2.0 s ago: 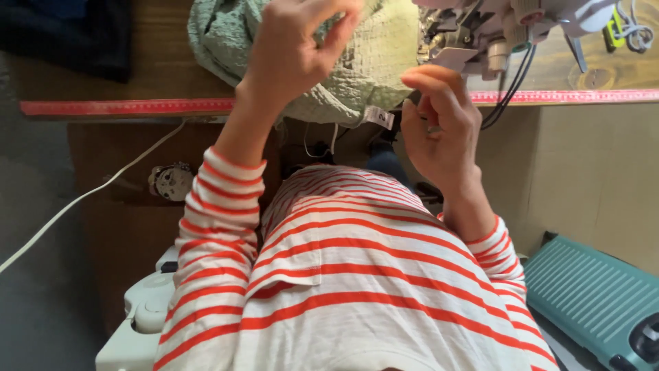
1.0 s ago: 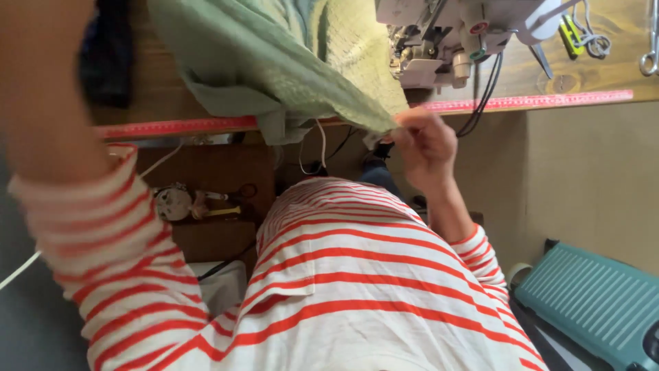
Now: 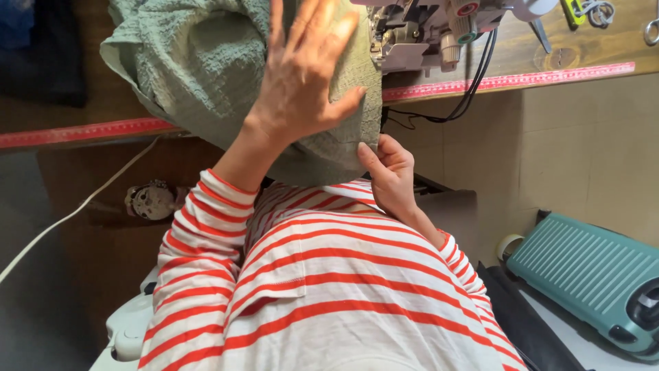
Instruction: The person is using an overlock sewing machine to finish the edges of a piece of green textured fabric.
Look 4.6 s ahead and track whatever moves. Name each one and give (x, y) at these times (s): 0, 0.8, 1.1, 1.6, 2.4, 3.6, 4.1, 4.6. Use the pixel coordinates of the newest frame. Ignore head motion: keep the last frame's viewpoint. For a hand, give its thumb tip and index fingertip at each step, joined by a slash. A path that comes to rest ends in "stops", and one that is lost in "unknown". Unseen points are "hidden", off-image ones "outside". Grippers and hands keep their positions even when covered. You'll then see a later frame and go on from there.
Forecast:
left hand: (366, 90)/(355, 16) (383, 102)/(362, 31) (384, 99)/(362, 20) (383, 114)/(361, 10) (379, 107)/(364, 31) (375, 93)/(368, 54) (366, 69)/(367, 36) (367, 65)/(366, 29)
right hand: (362, 147)/(361, 153) (368, 141)/(362, 142) (369, 137)/(363, 137) (369, 131)/(366, 135) (384, 116)/(376, 127) (382, 112)/(378, 114) (371, 117)/(369, 122) (361, 124)/(364, 136)

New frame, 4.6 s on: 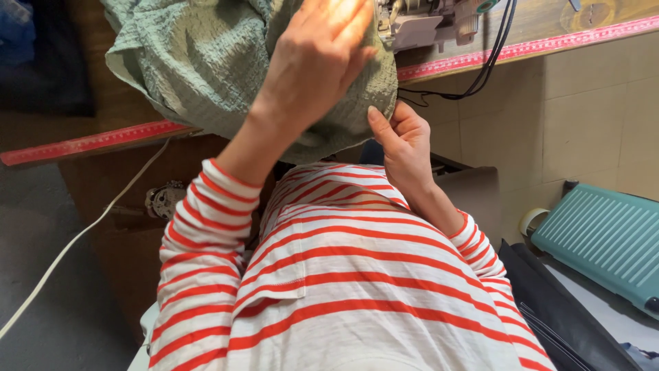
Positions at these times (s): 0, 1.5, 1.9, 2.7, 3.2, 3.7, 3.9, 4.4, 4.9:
left hand: (375, 47)/(371, 8) (379, 82)/(371, 8) (371, 74)/(389, 58) (378, 81)/(370, 21) (375, 74)/(368, 14) (379, 95)/(365, 2) (381, 90)/outside (382, 87)/(368, 8) (380, 86)/outside
right hand: (373, 111)/(376, 124) (384, 126)/(390, 112) (384, 119)/(389, 101) (370, 124)/(375, 111) (385, 124)/(381, 117) (369, 132)/(376, 127) (375, 131)/(387, 125) (374, 130)/(392, 125) (380, 112)/(379, 110)

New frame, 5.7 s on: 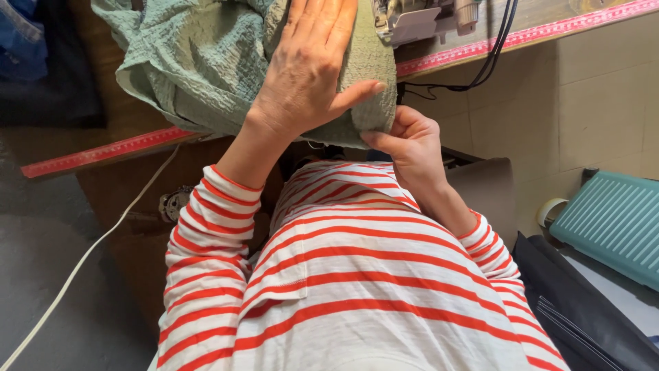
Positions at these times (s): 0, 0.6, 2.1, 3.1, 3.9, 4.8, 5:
green textured fabric garment: (249, 62) (240, 56) (241, 57) (231, 51) (238, 51) (210, 53) (259, 55)
left hand: (383, 83)/outside (384, 69)/outside (386, 75)/outside (383, 66)/(337, 5) (378, 70)/outside (348, 81)/(325, 4) (247, 93)/(235, 69)
right hand: (364, 133)/(373, 122) (378, 118)/(378, 112) (385, 100)/(404, 103) (379, 98)/(393, 95) (386, 84)/(412, 71) (390, 70)/(406, 73) (387, 72)/(403, 73)

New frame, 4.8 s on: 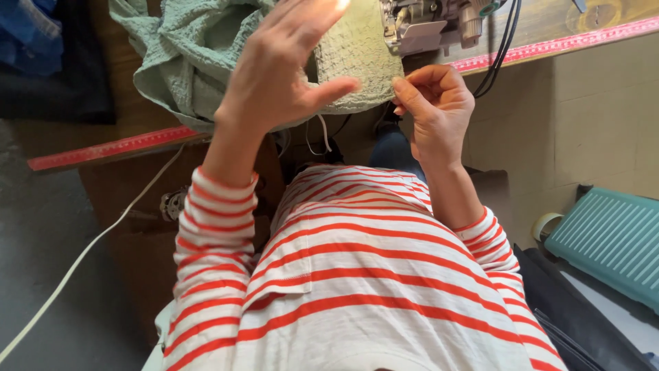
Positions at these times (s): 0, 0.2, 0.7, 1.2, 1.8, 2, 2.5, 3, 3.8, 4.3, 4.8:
green textured fabric garment: (227, 60) (273, 63) (285, 100) (293, 61) (277, 75) (275, 78) (272, 80) (268, 78) (264, 79) (275, 77) (276, 77)
left hand: (357, 90)/(339, 18) (259, 99)/(249, 76) (397, 200)/(394, 208) (339, 87)/(316, 66) (380, 76)/(370, 35) (390, 90)/(372, 23) (391, 89)/(371, 27) (392, 90)/(370, 16) (387, 89)/(377, 17) (385, 86)/(401, 63) (384, 80)/(394, 57)
right hand: (396, 82)/(412, 85) (394, 84)/(408, 85) (408, 113)/(407, 124) (363, 147)/(361, 140) (366, 140)/(374, 142) (366, 142)/(376, 143) (369, 138)/(374, 136) (370, 135)/(374, 130) (382, 127)/(381, 126) (391, 126)/(391, 121) (390, 122)/(389, 118)

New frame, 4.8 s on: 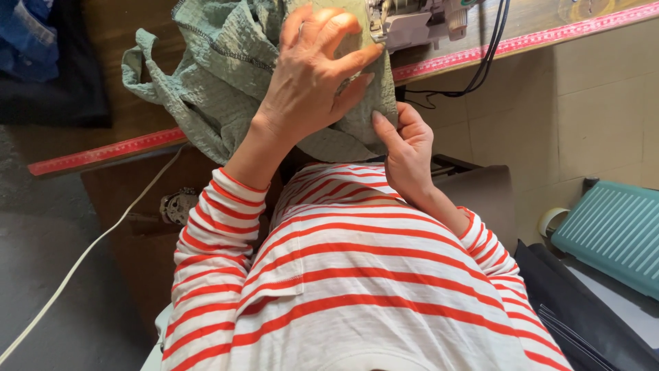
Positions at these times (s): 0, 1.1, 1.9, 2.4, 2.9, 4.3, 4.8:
left hand: (368, 71)/(377, 48) (382, 84)/outside (374, 73)/(365, 46) (373, 62)/(358, 37) (371, 54)/(357, 24) (379, 77)/(364, 40) (377, 76)/(364, 32)
right hand: (378, 115)/(377, 111) (362, 128)/(370, 131) (363, 124)/(372, 133) (363, 120)/(373, 129) (355, 136)/(368, 134) (360, 130)/(368, 127) (369, 127)/(375, 123)

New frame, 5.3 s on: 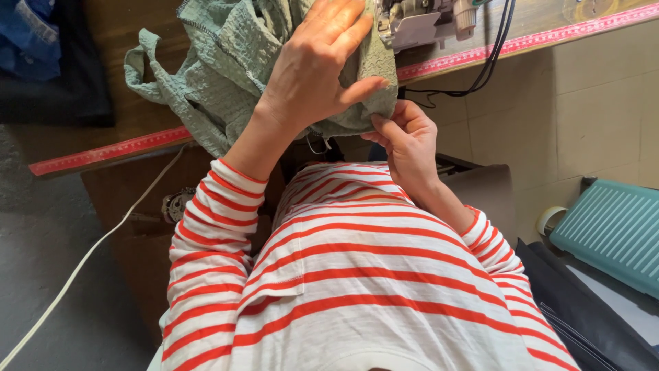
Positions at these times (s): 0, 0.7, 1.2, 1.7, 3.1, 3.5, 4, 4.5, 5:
green textured fabric garment: (259, 67) (264, 64) (265, 58) (263, 58) (248, 53) (242, 56) (276, 66) (290, 55) (294, 73)
left hand: (388, 77)/(370, 19) (385, 82)/(370, 53) (371, 65)/(377, 51) (387, 76)/(374, 42) (359, 28)/(364, 6) (356, 18)/outside (275, 80)/(265, 50) (289, 87)/(277, 78) (398, 147)/(391, 150)
right hand: (376, 117)/(384, 118) (383, 107)/(391, 98) (391, 106)/(389, 97) (385, 109)/(381, 102) (384, 84)/(392, 63) (381, 77)/(393, 51) (382, 75)/(394, 49) (326, 150)/(327, 122) (369, 138)/(366, 134)

